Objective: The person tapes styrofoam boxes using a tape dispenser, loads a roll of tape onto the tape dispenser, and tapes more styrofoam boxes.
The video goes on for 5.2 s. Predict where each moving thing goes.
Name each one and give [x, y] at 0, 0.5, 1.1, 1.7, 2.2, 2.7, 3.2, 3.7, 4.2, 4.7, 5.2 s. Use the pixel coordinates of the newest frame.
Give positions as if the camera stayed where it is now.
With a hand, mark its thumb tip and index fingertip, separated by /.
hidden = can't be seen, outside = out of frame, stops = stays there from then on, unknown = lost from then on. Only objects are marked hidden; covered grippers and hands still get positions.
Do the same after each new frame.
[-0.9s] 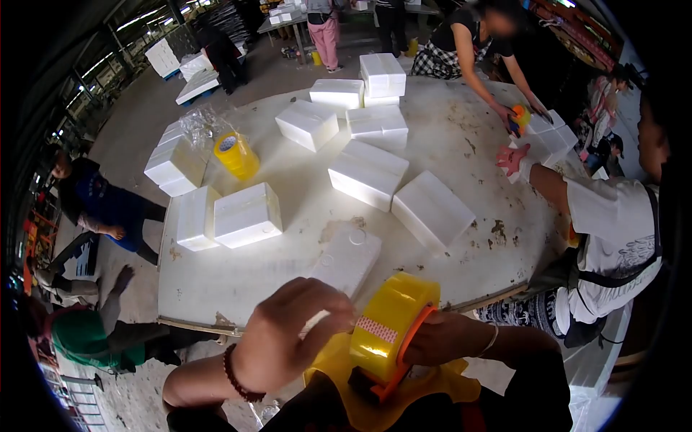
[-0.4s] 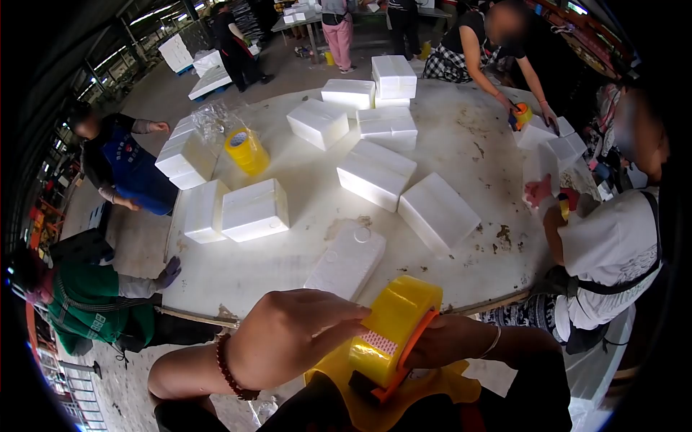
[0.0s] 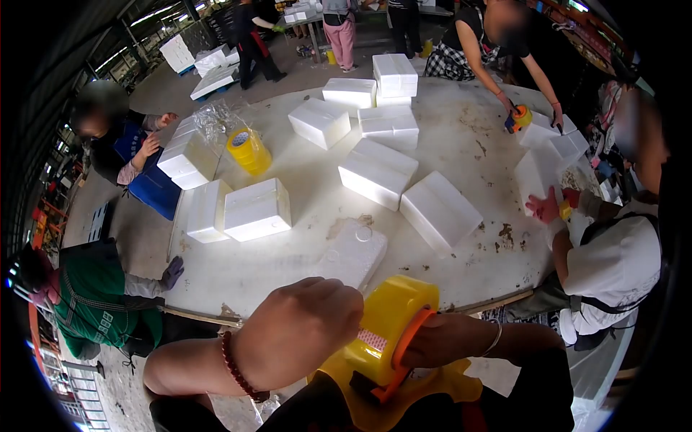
orange and blue tape dispenser with yellow tape roll: [393, 335] [395, 340] [390, 338] [390, 328] [395, 339] [382, 229] [334, 203] [295, 236] [282, 276] [266, 292] [265, 284]
white styrofoam box: [351, 257] [351, 257] [351, 257] [351, 257] [351, 257] [351, 257] [327, 264] [279, 285] [268, 292] stops
left hand: [351, 323]/[352, 313] [349, 349]/[349, 334] [348, 326]/[349, 321] [348, 320]/[348, 303] [371, 315]/[371, 309] [347, 305]/[312, 297] [321, 286]/[307, 280] [260, 304]/[245, 284] [241, 260]/[252, 243] [207, 301]/[211, 302] [256, 299]/[261, 306]
right hand: [412, 348]/[399, 345] [405, 352]/[386, 347] [407, 352]/[390, 342] [406, 354]/[397, 341] [415, 364]/[406, 350] [376, 262]/[370, 229] [328, 221]/[339, 201] [291, 255]/[293, 237] [287, 291]/[277, 280] [265, 304]/[269, 288] [261, 292]/[270, 284]

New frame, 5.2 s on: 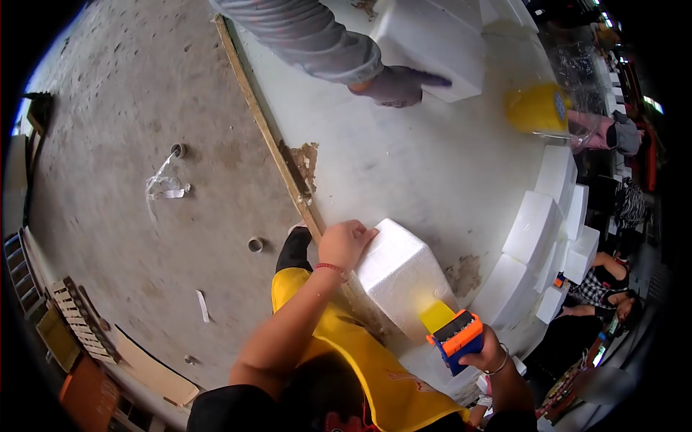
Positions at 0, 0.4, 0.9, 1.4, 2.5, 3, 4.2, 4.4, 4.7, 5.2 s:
orange and blue tape dispenser with yellow tape roll: [454, 334] [457, 337] [466, 355] [444, 335] [456, 318] [398, 276] [380, 270] [386, 264] [443, 208] [447, 57]
white styrofoam box: [402, 276] [412, 296] [433, 329] [446, 334] [461, 290] [472, 245] [496, 272] [510, 252] [473, 201] [411, 75]
left hand: [374, 233]/[361, 236] [395, 242]/[385, 237] [435, 245]/[390, 247] [434, 248]/[386, 250] [388, 182]/[380, 132] [394, 164]/[366, 118] [452, 215]/[455, 152] [464, 236]/[480, 158] [498, 113]/[446, 59] [439, 25]/[398, 25]
right hand: [454, 362]/[449, 328] [454, 358]/[450, 331] [465, 371]/[452, 352] [443, 345]/[440, 327] [466, 312]/[433, 304] [396, 287]/[393, 265] [376, 283]/[390, 248] [379, 281]/[389, 251] [467, 198]/[423, 203] [462, 25]/[425, 50]

